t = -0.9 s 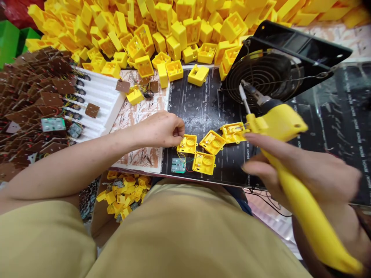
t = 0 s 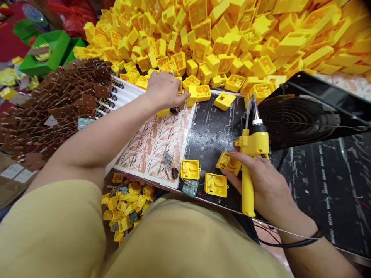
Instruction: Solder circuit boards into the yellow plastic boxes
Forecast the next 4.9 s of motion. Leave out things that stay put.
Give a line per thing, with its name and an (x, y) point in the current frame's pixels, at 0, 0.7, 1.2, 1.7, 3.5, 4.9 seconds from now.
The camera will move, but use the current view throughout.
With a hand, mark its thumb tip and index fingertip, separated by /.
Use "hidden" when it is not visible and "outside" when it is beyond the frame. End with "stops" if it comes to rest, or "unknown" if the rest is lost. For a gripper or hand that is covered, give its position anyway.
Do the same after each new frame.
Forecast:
yellow soldering gun: (254, 144) (258, 145) (264, 139) (259, 140) (272, 195) hidden
yellow plastic box: (228, 163) (231, 162) (232, 158) (232, 160) (231, 157) (230, 155)
small wired circuit board: hidden hidden (204, 102) (188, 134) hidden hidden
left hand: (186, 94)/(177, 95) (175, 94)/(172, 90) (201, 98)/(205, 91) (188, 137)/(188, 130) (214, 152)/(212, 155) (220, 143)/(217, 145)
right hand: (226, 168)/(228, 156) (228, 171)/(232, 157) (226, 165)/(233, 149) (227, 167)/(234, 151) (273, 216)/(291, 221) unknown

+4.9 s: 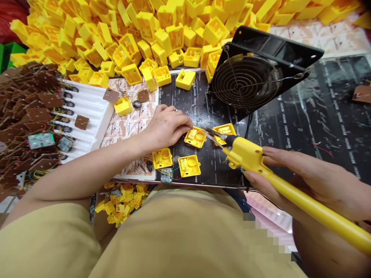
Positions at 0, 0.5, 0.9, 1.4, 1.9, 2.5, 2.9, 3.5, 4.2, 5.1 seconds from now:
yellow soldering gun: hidden hidden hidden (266, 154) (281, 141) (230, 118) (219, 114) (224, 118) (177, 114) (216, 78)
yellow plastic box: (195, 137) (195, 138) (195, 139) (197, 137) (197, 137) (146, 149) stops
yellow plastic box: (224, 133) (224, 133) (224, 133) (224, 133) (224, 133) (217, 137) (204, 138) (207, 139) hidden (211, 140)
yellow plastic box: (123, 107) (123, 107) (123, 107) (123, 107) (123, 107) (124, 109) (141, 116) (181, 132) (171, 145) (167, 144)
small wired circuit board: (143, 96) (143, 96) (143, 96) (143, 96) (143, 96) (143, 96) (143, 96) (143, 96) (144, 98) (175, 109)
left hand: (186, 127)/(186, 130) (187, 128)/(187, 130) (185, 129)/(187, 131) (185, 129)/(188, 134) (192, 133)/(194, 125) (131, 118)/(128, 110) (142, 110)/(147, 109) (178, 140)/(192, 125) (141, 90)/(139, 90) (160, 101)/(165, 108)

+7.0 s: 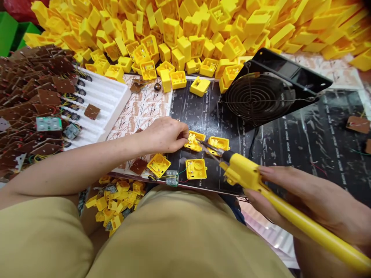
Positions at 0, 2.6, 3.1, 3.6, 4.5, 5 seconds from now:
yellow soldering gun: hidden hidden hidden hidden (246, 118) (268, 117)
small wired circuit board: (136, 87) (136, 87) (149, 97) (164, 109) (209, 146) (218, 143)
left hand: (182, 139)/(183, 140) (186, 134)/(186, 136) (166, 97)/(167, 99) (168, 95)/(166, 101) (164, 115)/(168, 113) (184, 121)/(185, 127)

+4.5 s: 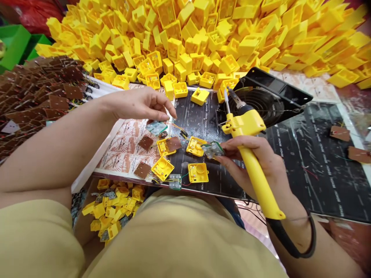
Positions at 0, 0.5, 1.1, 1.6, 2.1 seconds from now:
yellow soldering gun: (245, 125) (263, 125) (239, 134) hidden hidden
small wired circuit board: (212, 150) (220, 146) hidden hidden hidden
left hand: (170, 121)/(172, 119) (188, 127)/(188, 132) (195, 140)/(199, 140) (199, 147)/(198, 148) (200, 147)/(199, 148)
right hand: (218, 158)/(226, 149) (223, 157)/(236, 147) (221, 159)/(221, 150) unknown

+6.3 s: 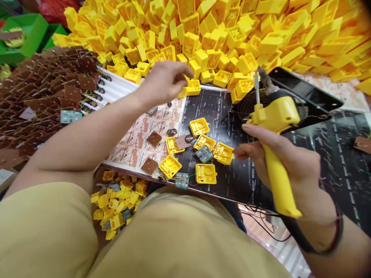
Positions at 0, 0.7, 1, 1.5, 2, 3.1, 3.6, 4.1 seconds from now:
yellow soldering gun: (275, 117) (219, 104) (225, 108) (277, 125) (291, 159) (262, 154) (248, 156) (261, 156)
yellow plastic box: (199, 127) (204, 131) (207, 135) stops
small wired circuit board: (152, 110) (170, 121) (176, 128) (187, 135) stops
left hand: (184, 91)/(192, 88) (176, 114)/(178, 112) (186, 119)/(190, 118) (192, 128)/(196, 128) (196, 135)/(193, 136) (197, 137)/(193, 136) stops
right hand: (239, 145)/(234, 131) (204, 130)/(205, 120) (208, 134)/(209, 125) (244, 158)/(245, 143) (299, 173)/(322, 148) (278, 173)/(274, 167) (249, 170)/(264, 171) (276, 171)/(275, 170)

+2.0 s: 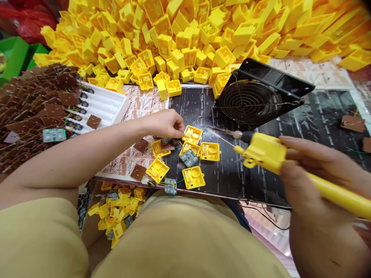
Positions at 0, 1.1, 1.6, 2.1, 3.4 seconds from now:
yellow soldering gun: (265, 152) (241, 149) (226, 153) (238, 152) (241, 150)
right hand: (275, 165)/(291, 138) (255, 167)/(254, 161) (229, 167)/(240, 168) (251, 166)/(253, 164) (244, 163)/(250, 150)

